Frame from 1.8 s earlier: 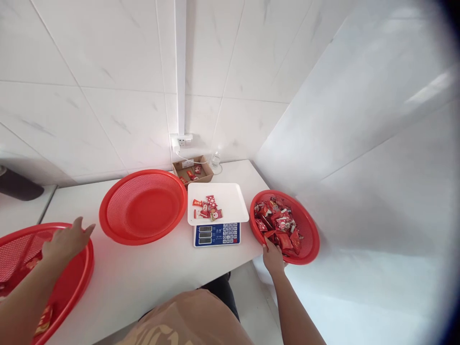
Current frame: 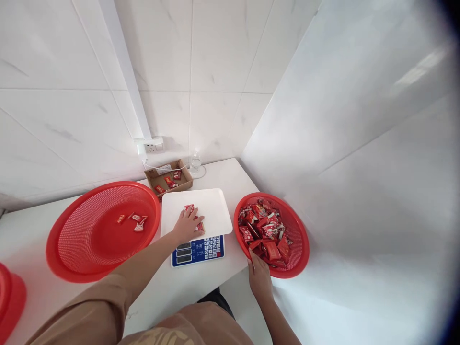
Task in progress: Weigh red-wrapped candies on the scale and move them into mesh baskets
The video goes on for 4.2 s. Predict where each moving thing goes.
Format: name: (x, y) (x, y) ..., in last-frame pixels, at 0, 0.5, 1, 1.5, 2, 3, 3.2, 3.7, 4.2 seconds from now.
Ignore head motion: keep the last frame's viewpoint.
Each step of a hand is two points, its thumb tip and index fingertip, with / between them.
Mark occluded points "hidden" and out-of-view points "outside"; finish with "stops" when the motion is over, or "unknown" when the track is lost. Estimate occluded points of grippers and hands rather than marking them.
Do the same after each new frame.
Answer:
red mesh basket: (105, 231) (105, 231) (105, 231) (98, 235) (94, 244) stops
handful of red patterned candy packets: (193, 217) (174, 217) (124, 231) (113, 246) stops
large red and gold snack packet: hidden hidden hidden hidden (275, 236) (182, 222) stops
red packet with white dots: hidden hidden hidden hidden (266, 226) (212, 246) (196, 254) (191, 253) (190, 259)
left hand: (203, 232)/(204, 218) (181, 215)/(185, 214) (143, 229)/(144, 220) (144, 252)/(149, 244) (171, 251)/(171, 243) (194, 250)/(194, 247) (199, 253)/(201, 251) (192, 251)/(193, 247) (195, 255)/(195, 255)
right hand: (250, 260)/(249, 250) (250, 259)/(248, 249) (253, 243)/(254, 235) (257, 244)/(253, 233) (269, 236)/(270, 226) (211, 252)/(212, 246) (201, 269)/(200, 255) (267, 248)/(277, 236) (276, 247)/(276, 242)

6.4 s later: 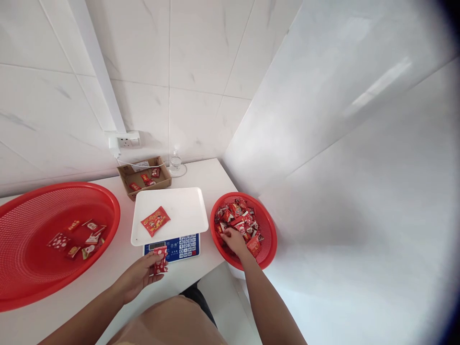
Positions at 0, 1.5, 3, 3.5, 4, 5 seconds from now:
red packet with white dots: (160, 259) (149, 213) (145, 209) stops
plain red candy with gold emblem: (224, 231) (174, 228) stops
left hand: (165, 253)/(163, 257) (148, 211)/(145, 203) (163, 269)/(166, 261) (162, 266)/(167, 261) (162, 266)/(166, 259) (148, 278)/(155, 268)
right hand: (225, 233)/(224, 234) (230, 249)/(228, 245) unknown

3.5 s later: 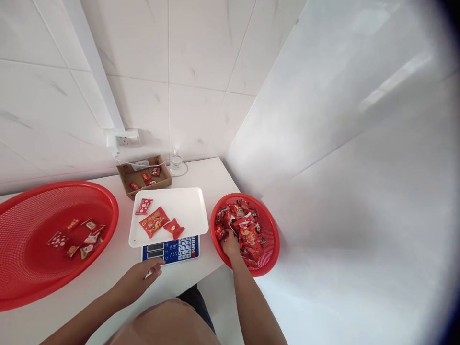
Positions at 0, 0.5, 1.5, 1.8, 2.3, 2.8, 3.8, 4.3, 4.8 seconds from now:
dark red square candy packet: hidden hidden (184, 225) (182, 244) (181, 249) (154, 250) (134, 244) stops
small orange-red candy: hidden hidden hidden hidden hidden (159, 244) (154, 256) (148, 261) (148, 265)
left hand: (160, 270)/(165, 263) (159, 269)/(164, 262) (145, 281)/(153, 271) (141, 262)/(149, 251) (152, 233)/(152, 218) (158, 250)/(161, 247) (147, 256)/(148, 250) (148, 262)/(146, 262) (147, 263)/(145, 276)

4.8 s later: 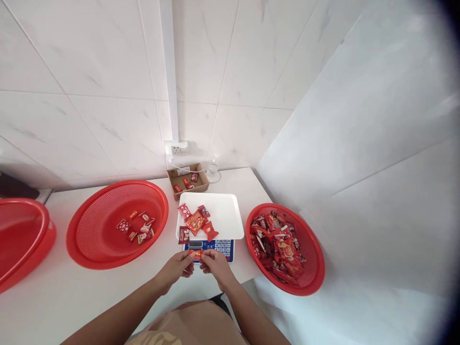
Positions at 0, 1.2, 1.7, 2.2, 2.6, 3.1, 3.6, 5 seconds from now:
small orange-red candy: (196, 255) (196, 259) (197, 257) (200, 240) (189, 260) (201, 244) (200, 235) (200, 237)
left hand: (197, 251)/(193, 264) (195, 254)/(191, 267) (195, 249)/(189, 265) (188, 258)/(186, 266) (188, 253)/(187, 261) (191, 256)/(189, 263) (191, 263)/(188, 268) (169, 285)/(169, 286)
right hand: (198, 253)/(201, 257) (197, 257)/(199, 265) (197, 255)/(200, 263) (200, 240)/(200, 247) (186, 262)/(191, 268) (198, 246)/(202, 254) (197, 251)/(196, 251) (197, 238)/(199, 237)

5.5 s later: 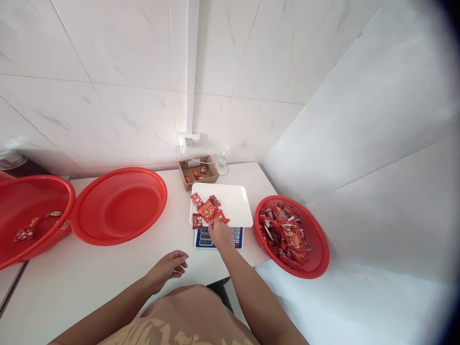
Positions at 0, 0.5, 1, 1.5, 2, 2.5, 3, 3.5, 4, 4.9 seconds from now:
small orange-red candy: (211, 222) (207, 229) (191, 249) (189, 256) (191, 254) (218, 253) (243, 259) (246, 259) (238, 259) hidden
left hand: (188, 257)/(187, 260) (197, 248)/(198, 254) (194, 248)/(193, 252) (192, 257)/(192, 258) (197, 254)/(196, 258) (208, 247)/(208, 245) (210, 220)/(206, 199) (220, 220)/(217, 201) (212, 221)/(209, 206) (161, 233)/(156, 219)
right hand: (210, 223)/(213, 224) (210, 232)/(208, 236) (219, 228)/(219, 221) (221, 223)/(223, 216) (217, 225)/(216, 218) (217, 247)/(218, 252) (246, 250)/(243, 258) (248, 252)/(245, 258) (241, 251)/(239, 258) (260, 256)/(269, 244)

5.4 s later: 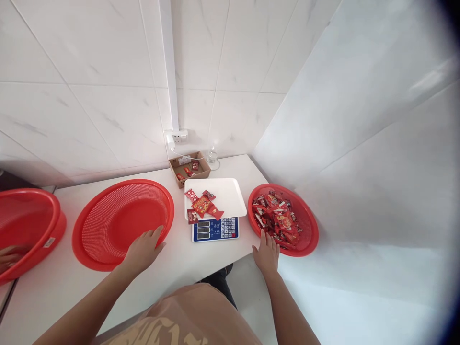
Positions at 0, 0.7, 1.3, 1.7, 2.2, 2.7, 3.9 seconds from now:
left hand: (164, 240)/(163, 228) (194, 223)/(198, 215) (192, 222)/(197, 218) (190, 224)/(196, 219) (191, 223)/(196, 220) (192, 217)/(195, 218) (186, 210)/(186, 213)

